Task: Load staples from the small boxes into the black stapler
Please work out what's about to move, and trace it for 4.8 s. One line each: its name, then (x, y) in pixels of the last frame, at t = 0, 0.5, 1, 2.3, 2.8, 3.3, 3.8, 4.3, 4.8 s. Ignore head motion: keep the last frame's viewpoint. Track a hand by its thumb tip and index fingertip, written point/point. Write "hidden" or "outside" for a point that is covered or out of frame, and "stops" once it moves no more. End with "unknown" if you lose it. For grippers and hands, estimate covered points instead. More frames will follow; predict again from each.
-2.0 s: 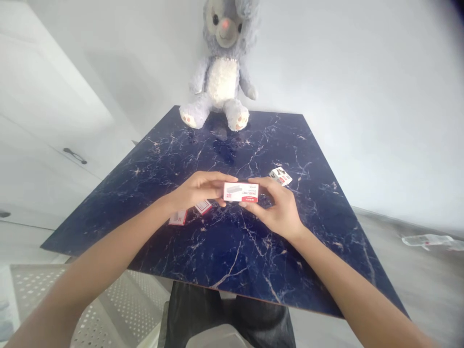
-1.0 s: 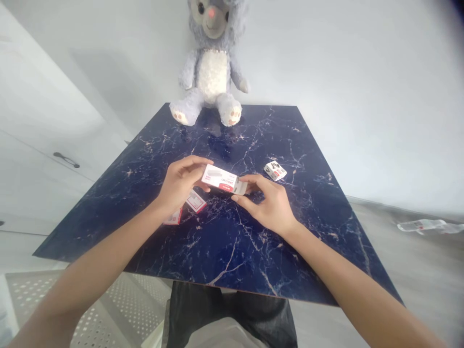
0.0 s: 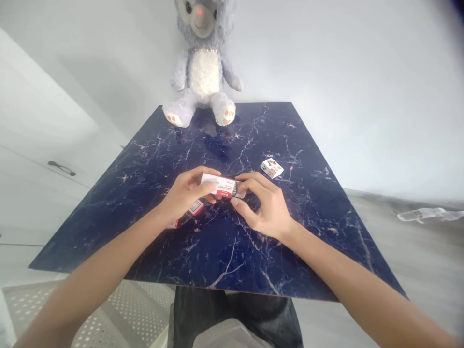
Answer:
red and white staple box: (220, 187) (218, 183) (212, 184) (219, 190) (221, 191) (220, 189) (226, 198) (229, 195) (227, 198)
left hand: (219, 185)/(220, 177) (216, 184)/(217, 173) (214, 192)/(213, 169) (216, 198)/(222, 181) (214, 200)/(220, 186) (215, 198)/(221, 185) (224, 207)/(230, 194) (223, 206)/(229, 193) (222, 210)/(228, 196)
right hand: (237, 200)/(240, 198) (236, 192)/(236, 192) (230, 200)/(228, 194) (234, 195)/(234, 201) (236, 196)/(238, 200) (238, 197)/(238, 195) (243, 200)/(244, 206) (247, 197)/(250, 206) (242, 206)/(242, 204)

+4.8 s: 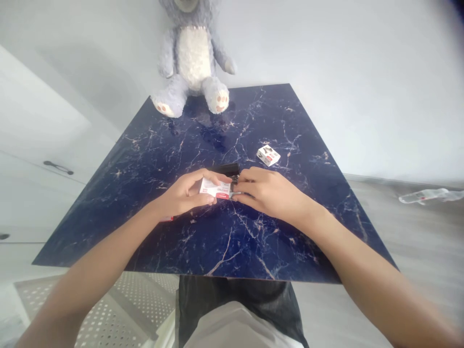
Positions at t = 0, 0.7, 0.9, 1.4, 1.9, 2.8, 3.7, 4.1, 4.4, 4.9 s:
red and white staple box: (215, 189) (210, 180) (214, 181) (214, 180) (214, 178) (188, 173) (181, 172) stops
silver strip of staples: hidden (235, 175) (235, 176) (242, 172) (239, 167) hidden (236, 182) (221, 184) (220, 184) (243, 175)
left hand: (214, 201)/(220, 187) (208, 190)/(212, 178) (212, 193)/(217, 180) (214, 192)/(222, 170) (216, 195)/(222, 166) (190, 163)/(191, 165) (216, 195)/(223, 188) (215, 188)/(217, 188) (217, 186)/(215, 193) (198, 168)/(202, 173)
right hand: (235, 196)/(235, 194) (239, 178)/(230, 171) (237, 179)/(235, 173) (245, 170)/(247, 173) (241, 165)/(240, 173) (260, 161)/(253, 153) (229, 188)/(229, 160) (227, 195)/(221, 182) (232, 195)/(222, 193) (251, 174)/(246, 177)

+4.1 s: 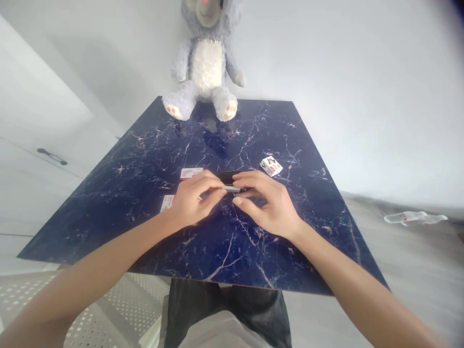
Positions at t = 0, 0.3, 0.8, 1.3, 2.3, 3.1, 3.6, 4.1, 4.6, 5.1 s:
red and white staple box: (198, 203) (198, 203) (198, 203) (198, 203) (198, 203) (198, 203) (198, 203) (198, 203) (203, 195) (207, 189)
silver strip of staples: (231, 189) (229, 189) (248, 182) (246, 183) (248, 182) (247, 183) (246, 183) hidden hidden hidden
left hand: (224, 192)/(225, 192) (226, 191)/(223, 197) (209, 171)/(211, 176) (217, 183)/(221, 172) (216, 183)/(221, 172) (217, 183)/(221, 172) (216, 183)/(222, 173) (215, 189)/(220, 169) (227, 193)/(230, 167) (215, 195)/(220, 179)
right hand: (237, 200)/(231, 186) (240, 200)/(230, 198) (256, 181)/(250, 184) (255, 183)/(250, 185) (256, 180)/(249, 182) (257, 181)/(248, 184) (256, 182)/(246, 185) (252, 191)/(252, 166) (241, 190)/(250, 152) (241, 197)/(238, 161)

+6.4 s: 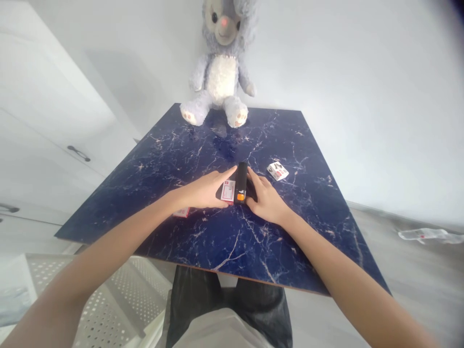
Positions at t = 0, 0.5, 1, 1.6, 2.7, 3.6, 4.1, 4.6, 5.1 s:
red and white staple box: (228, 191) (225, 200) (225, 200) (225, 200) (225, 200) (274, 186) (290, 182) (304, 178) (304, 178)
red and white staple box: (181, 212) (197, 193) (229, 189) (228, 189) (229, 190) (273, 176) (288, 172) (304, 168) (304, 168)
small white printed box: (278, 171) (278, 171) (278, 171) hidden (226, 174) (274, 163) (287, 159) (299, 155) (299, 155)
black stapler with orange button: (241, 183) (241, 182) (242, 182) (241, 184) (241, 184) (284, 172) (319, 165) stops
left hand: (227, 206)/(236, 164) (198, 207)/(208, 176) (229, 205)/(239, 162) (226, 207)/(232, 163) (217, 174)/(218, 154) (273, 192)/(273, 151) (246, 145)/(243, 135) (223, 148)/(225, 147) (223, 147)/(225, 143)
right hand: (250, 197)/(246, 167) (250, 197)/(246, 167) (251, 197)/(246, 167) (264, 185)/(255, 167) (222, 165)/(230, 169) (290, 169)/(283, 174) (290, 143)/(290, 135) (230, 155)/(230, 158) (233, 152)/(233, 146)

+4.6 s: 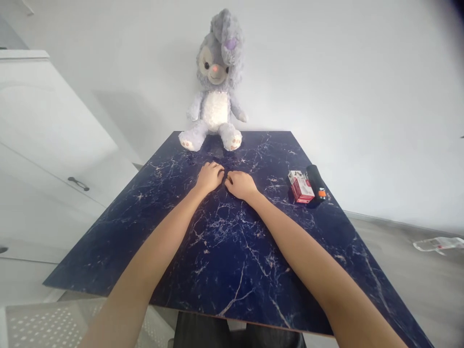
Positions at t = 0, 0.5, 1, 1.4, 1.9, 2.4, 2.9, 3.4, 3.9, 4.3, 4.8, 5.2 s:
red and white staple box: (304, 199) (304, 199) (304, 199) (304, 199) (304, 199) (304, 199) (304, 199) (304, 199) (304, 200) (240, 198) hidden hidden
red and white staple box: (303, 189) (303, 189) (303, 189) (303, 189) (303, 189) (303, 189) (303, 189) (303, 189) (302, 189) (241, 186) (165, 181) (161, 181)
small white printed box: (296, 176) (296, 176) (296, 176) (296, 176) (296, 176) (296, 176) (296, 176) (296, 176) (296, 176) (239, 174) (171, 170) (171, 171)
black stapler with orange button: (316, 184) (316, 184) (316, 184) (316, 184) (316, 184) (316, 184) (316, 184) (316, 184) (315, 177) (251, 176) (176, 180) (178, 179)
left hand: (223, 172)/(225, 171) (222, 172)/(224, 167) (223, 172)/(225, 169) (223, 172)/(225, 169) (223, 172)/(224, 167) (223, 171)/(223, 163) (223, 172)/(224, 168) (220, 169)/(223, 168) (204, 193)/(209, 192) (184, 181)/(189, 179) (160, 177)/(164, 175) (169, 187)/(167, 172)
right hand: (229, 179)/(230, 182) (232, 176)/(232, 170) (233, 176)/(234, 173) (233, 176)/(234, 174) (232, 176)/(233, 174) (235, 168)/(236, 163) (232, 177)/(231, 177) (239, 170)/(236, 171) (311, 175)/(311, 186) (246, 173)/(250, 181) (181, 166)/(188, 164) (185, 167)/(186, 165)

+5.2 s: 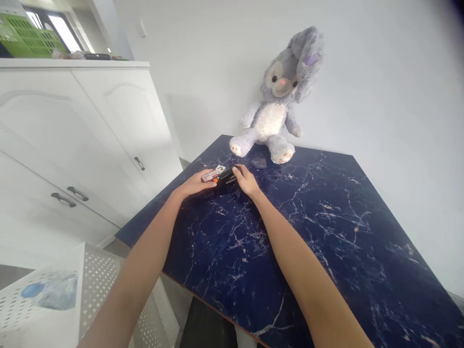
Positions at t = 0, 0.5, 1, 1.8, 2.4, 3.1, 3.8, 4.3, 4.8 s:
red and white staple box: (210, 176) (209, 175) (205, 168) (212, 163) (217, 166) (216, 166) (221, 169) stops
left hand: (215, 183)/(215, 170) (213, 177)/(210, 170) (207, 169)/(206, 166) (208, 171)/(212, 156) (213, 169)/(215, 161) (213, 166)/(214, 162) (216, 169)/(217, 165) stops
right hand: (234, 168)/(233, 167) (248, 169)/(241, 170) (249, 172)/(246, 169) (247, 176)/(244, 173) (246, 178)/(241, 173) (250, 173)/(248, 167) (251, 164)/(250, 164) (237, 165)/(232, 164) (232, 164)/(231, 164)

